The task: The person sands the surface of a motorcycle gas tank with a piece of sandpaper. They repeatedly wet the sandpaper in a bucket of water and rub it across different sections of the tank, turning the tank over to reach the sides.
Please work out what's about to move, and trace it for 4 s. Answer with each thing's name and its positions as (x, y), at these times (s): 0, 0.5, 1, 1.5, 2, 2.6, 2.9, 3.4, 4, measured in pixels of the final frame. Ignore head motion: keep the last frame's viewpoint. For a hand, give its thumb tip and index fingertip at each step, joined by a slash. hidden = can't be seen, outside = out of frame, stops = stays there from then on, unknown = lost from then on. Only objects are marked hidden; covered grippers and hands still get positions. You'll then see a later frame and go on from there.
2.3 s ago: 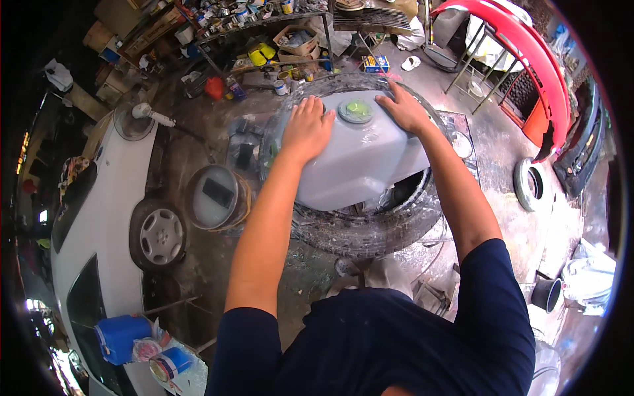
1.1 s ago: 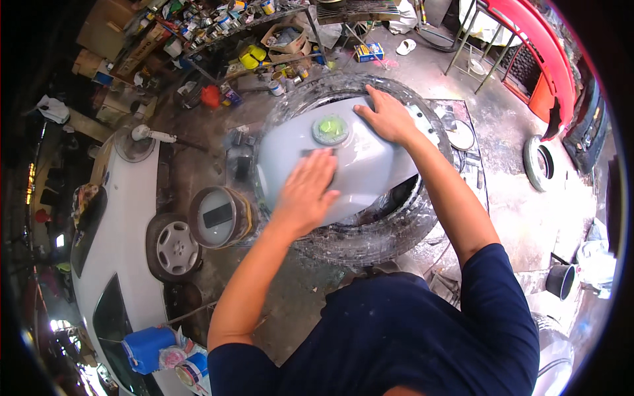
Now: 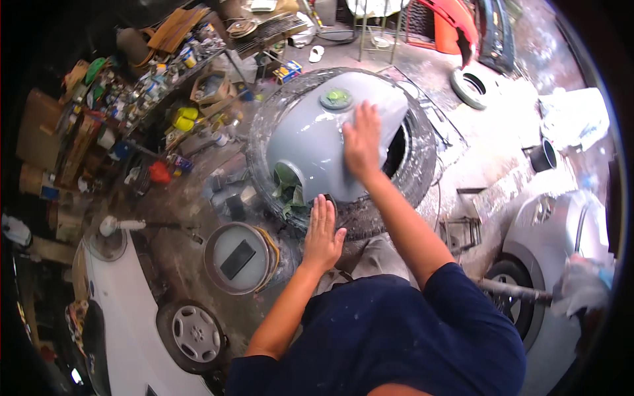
dark sandpaper sheet: (329, 205) (321, 211) (377, 193) (357, 115) (363, 122) (398, 91) (325, 181) (342, 170) (383, 139)
left hand: (344, 228)/(329, 201) (313, 220)/(318, 204) (327, 157)/(332, 161) (310, 107)/(299, 90) (310, 109)/(303, 91) (314, 113)/(308, 95) (306, 110)/(303, 94) (303, 109)/(302, 95) (308, 107)/(307, 94)
right hand: (347, 127)/(361, 106) (341, 224)/(352, 198) (378, 198)/(368, 187) (345, 136)/(362, 115) (347, 148)/(362, 127) (378, 96)/(389, 88) (307, 190)/(339, 171) (325, 175)/(351, 163) (361, 151)/(383, 143)

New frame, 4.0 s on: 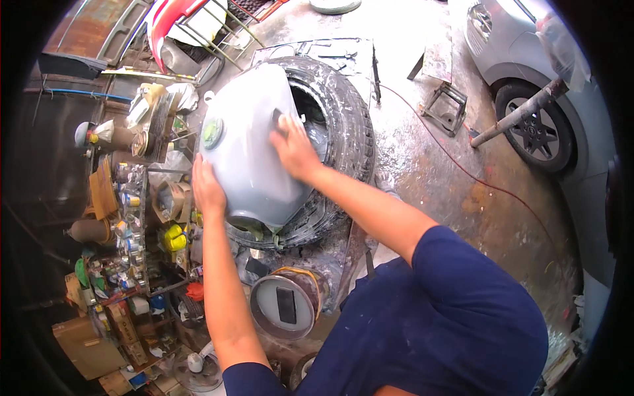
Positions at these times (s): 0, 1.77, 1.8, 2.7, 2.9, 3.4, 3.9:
dark sandpaper sheet: (277, 120) hidden hidden (300, 179) (294, 198) (298, 181) (303, 187)
right hand: (272, 147)/(283, 121) (307, 150)/(294, 155) (305, 140)/(292, 148) (277, 199)/(302, 177) (279, 208)/(303, 185) (282, 192)/(300, 171) (292, 187)/(309, 175)

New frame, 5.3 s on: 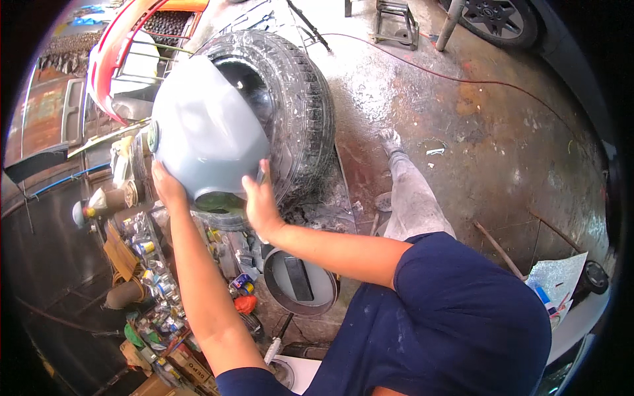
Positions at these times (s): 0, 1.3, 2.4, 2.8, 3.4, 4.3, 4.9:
dark sandpaper sheet: (261, 174) hidden (196, 82) (239, 132) (245, 138) (254, 148) (371, 14)
left hand: (159, 159)/(157, 155) (164, 161)/(159, 157) (169, 154)/(163, 151) (170, 158)/(164, 156) (169, 158)/(163, 156) (175, 156)/(166, 155) (224, 116)/(188, 110)
right hand: (252, 170)/(266, 152) (224, 199)/(221, 161) (185, 97)/(194, 90) (239, 158)/(237, 129) (212, 117)/(223, 100) (268, 173)/(255, 143) (381, 19)/(368, 13)

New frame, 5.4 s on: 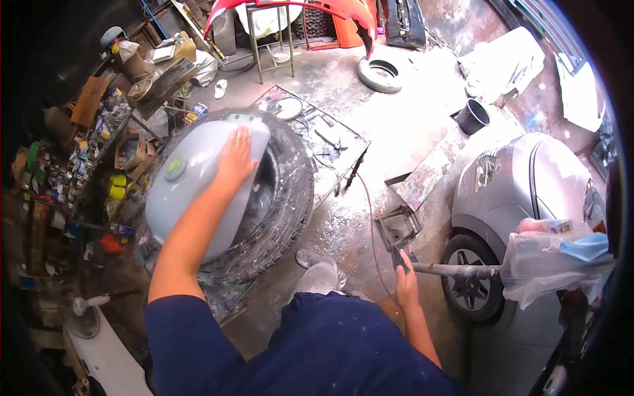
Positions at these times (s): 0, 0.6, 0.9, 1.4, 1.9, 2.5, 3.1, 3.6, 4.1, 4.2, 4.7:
dark sandpaper sheet: (398, 259) (370, 200) (340, 177) (329, 146) (375, 151) (377, 191) (352, 207) (370, 203) (365, 198) (355, 200) (293, 223)
left hand: (257, 161)/(248, 132) (256, 182)/(251, 151) (239, 208)/(233, 173) (242, 215)/(231, 179) (267, 169)/(269, 141) unknown
right hand: (401, 267)/(402, 253) (374, 206)/(372, 196) (347, 181)/(342, 172) (336, 148)/(328, 142) (381, 153)/(375, 147) (382, 197)/(379, 189) (358, 215)/(356, 203) (375, 211)/(373, 201) (371, 207)/(369, 196) (361, 208)/(360, 197) (301, 220)/(293, 217)

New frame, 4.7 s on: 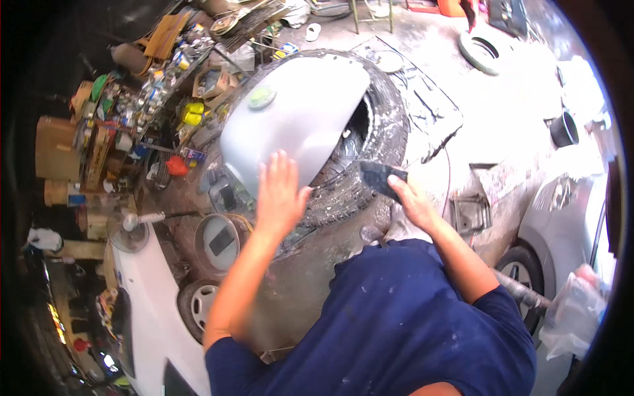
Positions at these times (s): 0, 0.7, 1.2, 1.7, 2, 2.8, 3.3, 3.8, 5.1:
dark sandpaper sheet: (381, 179) (256, 244) (229, 244) (209, 243) (216, 244) (356, 108) (354, 77) (301, 109) (332, 80)
black rectangular sanding block: (221, 241) (221, 241) (215, 248) (210, 256) (205, 247) (356, 108) (354, 76) (302, 108) (334, 78)
left hand: (308, 190)/(293, 159) (251, 260)/(245, 250) (241, 255)/(244, 251) (200, 254)/(209, 246) (202, 253)/(211, 248) (227, 129)/(227, 121) (233, 122)/(231, 116) (229, 127)/(228, 121) (230, 128)/(228, 119)
right hand: (391, 179)/(382, 174) (272, 252)/(268, 243) (240, 245)/(228, 234) (217, 254)/(217, 235) (216, 254)/(215, 233) (341, 115)/(351, 105) (337, 87)/(347, 77) (314, 119)/(317, 100) (331, 93)/(338, 82)

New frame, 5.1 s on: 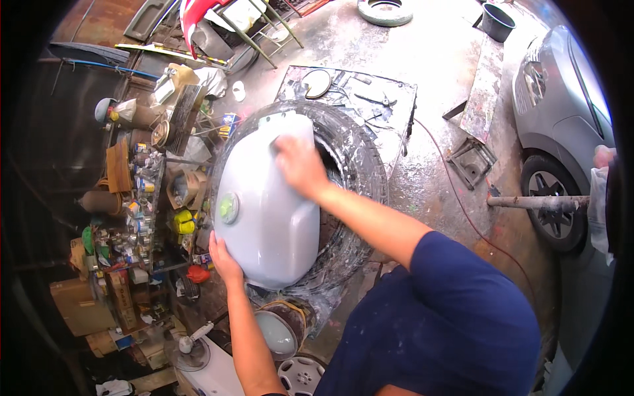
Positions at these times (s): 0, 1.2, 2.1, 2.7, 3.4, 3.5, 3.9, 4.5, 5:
dark sandpaper sheet: (275, 148) (393, 203) (450, 233) (310, 298) (271, 313) (274, 309) (277, 314) (265, 329) (409, 266)
black rectangular sanding block: (275, 148) (390, 204) (446, 231) (329, 323) (280, 347) stops
left hand: (220, 241)/(214, 232) (290, 222)/(276, 190) (317, 200)/(311, 169) (299, 307)/(290, 286) (277, 316)/(272, 313) (281, 313)/(272, 310) (278, 316)/(265, 312) (271, 333)/(267, 326) (221, 268)/(218, 256)
right hand: (283, 161)/(282, 146) (395, 221)/(393, 199) (445, 243)/(455, 223) (316, 296)/(313, 289) (273, 317)/(278, 309) (278, 314)/(282, 306) (286, 311)/(283, 305) (257, 338)/(264, 326) (403, 267)/(398, 264)

